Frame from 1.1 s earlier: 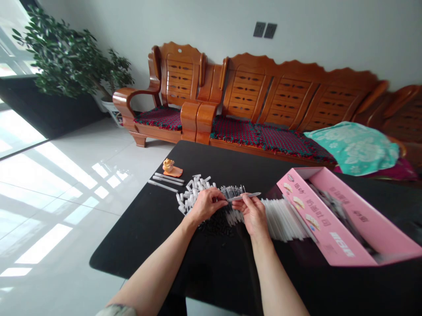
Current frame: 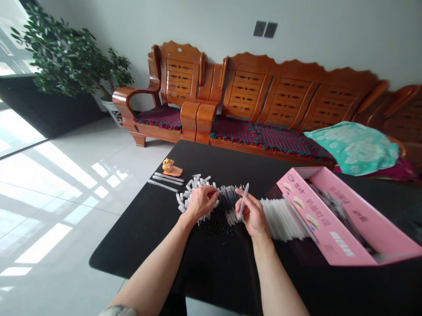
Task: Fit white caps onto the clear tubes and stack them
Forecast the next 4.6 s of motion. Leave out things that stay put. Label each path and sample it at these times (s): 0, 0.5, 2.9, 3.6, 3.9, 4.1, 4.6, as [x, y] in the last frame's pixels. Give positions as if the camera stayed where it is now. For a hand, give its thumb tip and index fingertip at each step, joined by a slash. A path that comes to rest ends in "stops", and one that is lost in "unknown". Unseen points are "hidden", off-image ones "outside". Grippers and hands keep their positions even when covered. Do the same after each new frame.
clear pen tube (first): [243, 202] [231, 203] [165, 186] [162, 186] stops
clear pen tube (second): hidden hidden hidden [251, 209] [251, 212] [251, 214] [250, 230]
white pen cap (first): [214, 189] [217, 190] [154, 181] [150, 181] stops
left hand: [219, 193]/[220, 196] [214, 183]/[219, 185] [158, 174]/[156, 171] [199, 180]/[201, 176] [198, 182]/[201, 177] [196, 178]/[200, 173] [202, 208]/[206, 206]
right hand: [245, 196]/[238, 191] [229, 205]/[222, 197] unknown

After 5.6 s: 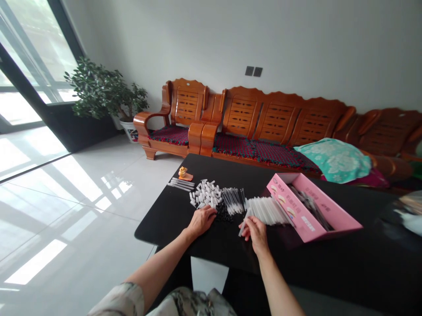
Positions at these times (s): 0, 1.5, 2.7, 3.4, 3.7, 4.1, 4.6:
clear pen tube (second): [245, 222] [246, 220] [248, 216] [248, 199] [247, 200] [233, 206] [243, 205]
thin ink refill (first): hidden hidden [228, 203] [212, 200] [215, 201] [228, 209] hidden
left hand: [215, 215]/[218, 214] [222, 214]/[224, 212] [232, 202]/[235, 203] [209, 200]/[208, 199] [210, 201]/[209, 200] [223, 213]/[220, 210] [210, 201]/[212, 198]
right hand: [246, 217]/[244, 222] [248, 214]/[246, 219] [251, 210]/[250, 213] [250, 198]/[251, 201] [248, 198]/[250, 202] [237, 204]/[237, 205] [244, 206]/[245, 205]

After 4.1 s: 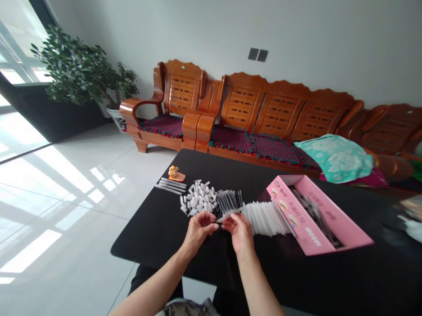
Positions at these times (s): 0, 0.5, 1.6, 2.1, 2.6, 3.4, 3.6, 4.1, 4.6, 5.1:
clear pen tube (second): [229, 215] [241, 214] [238, 217] [238, 218] [239, 219] [236, 211] stops
left hand: [218, 224]/[214, 219] [203, 207]/[205, 202] [204, 209]/[206, 208] [208, 217]/[210, 214] [221, 247]/[224, 248] [214, 217]/[212, 215] [215, 216]/[212, 214] [216, 216]/[213, 214] [217, 215]/[213, 213] [217, 217]/[217, 212]
right hand: [233, 213]/[233, 213] [242, 216]/[242, 214] [238, 218]/[238, 217] [239, 220]/[240, 218] [240, 220]/[241, 219] [236, 211]/[239, 212] [234, 210]/[237, 210] stops

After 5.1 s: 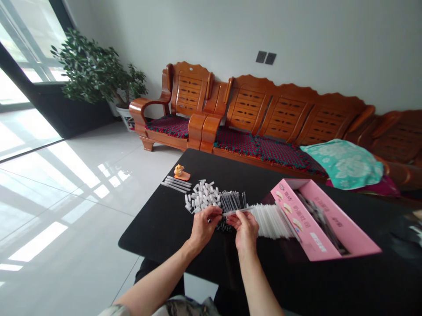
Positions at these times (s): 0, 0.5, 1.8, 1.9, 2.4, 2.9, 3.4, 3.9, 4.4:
clear pen tube (second): [237, 212] [237, 212] [236, 216] [236, 216] [234, 217] [238, 217] [235, 220] [234, 218] [222, 217]
small black pen tip: [222, 214] [220, 215] [220, 218] [221, 218] [219, 219] [225, 222] [223, 228] hidden hidden
left hand: [222, 217]/[221, 211] [221, 212]/[219, 221] [222, 217]/[218, 222] [222, 216]/[218, 220] [221, 216]/[218, 225] [219, 214]/[218, 212] [218, 206]/[214, 205] [217, 197]/[216, 197] [212, 198]/[212, 197]
right hand: [237, 210]/[240, 212] [236, 211]/[239, 211] [234, 213]/[236, 215] [235, 213]/[236, 215] [234, 212]/[236, 217] [238, 213]/[239, 216] [237, 215]/[237, 218] [235, 214]/[228, 212] [223, 217]/[217, 215]

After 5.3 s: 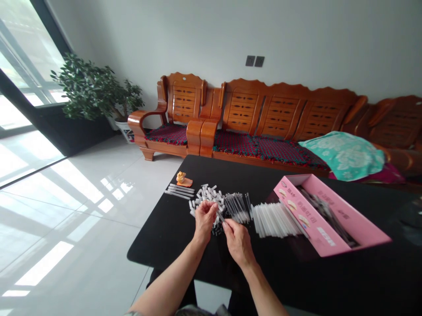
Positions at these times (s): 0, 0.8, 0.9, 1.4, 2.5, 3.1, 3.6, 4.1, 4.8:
clear pen tube (second): [222, 219] [181, 195] [170, 197] [176, 198] stops
clear pen tube (third): hidden hidden hidden hidden [255, 210] [252, 221] stops
white pen cap (second): [217, 210] [181, 194] [161, 195] [166, 196] stops
left hand: [217, 204]/[215, 208] [189, 192]/[189, 194] [166, 189]/[164, 191] [165, 192]/[165, 193] [166, 196]/[166, 193] [233, 215]/[234, 217] [234, 220]/[234, 220] [235, 216]/[233, 218] [235, 220]/[235, 222]
right hand: [224, 223]/[221, 228] [234, 220]/[228, 226] [242, 228]/[237, 233] [248, 234]/[244, 238] [254, 221]/[254, 226] [249, 226]/[249, 231] stops

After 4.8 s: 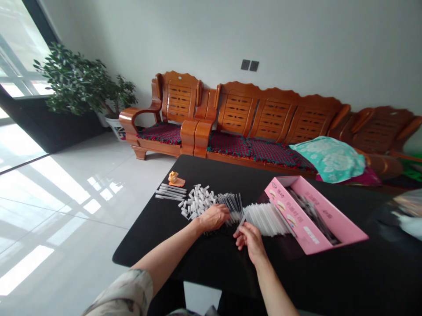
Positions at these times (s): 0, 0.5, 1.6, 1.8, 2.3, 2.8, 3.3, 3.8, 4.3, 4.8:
clear pen tube (third): [241, 224] [240, 225] [241, 216] [241, 213] [240, 214] [249, 210] [242, 214] stops
thin ink refill (second): hidden hidden [202, 203] [205, 206] [212, 210] hidden hidden hidden hidden hidden
small black pen tip: hidden hidden hidden hidden hidden hidden hidden [215, 205] [219, 214] [221, 214]
left hand: [227, 220]/[226, 222] [227, 220]/[226, 222] [203, 202]/[198, 201] [203, 204]/[198, 202] [206, 207]/[202, 205] [201, 201]/[203, 197] [217, 214]/[217, 208] [214, 207]/[217, 205] [218, 211]/[218, 211] [220, 213]/[219, 213]
right hand: [239, 226]/[238, 231] [238, 226]/[239, 231] [238, 217]/[240, 216] [238, 214]/[239, 213] [236, 213]/[238, 212] [247, 210]/[247, 210] [242, 214]/[243, 213] [237, 216]/[237, 214] [231, 213]/[233, 212] [230, 213]/[232, 212]

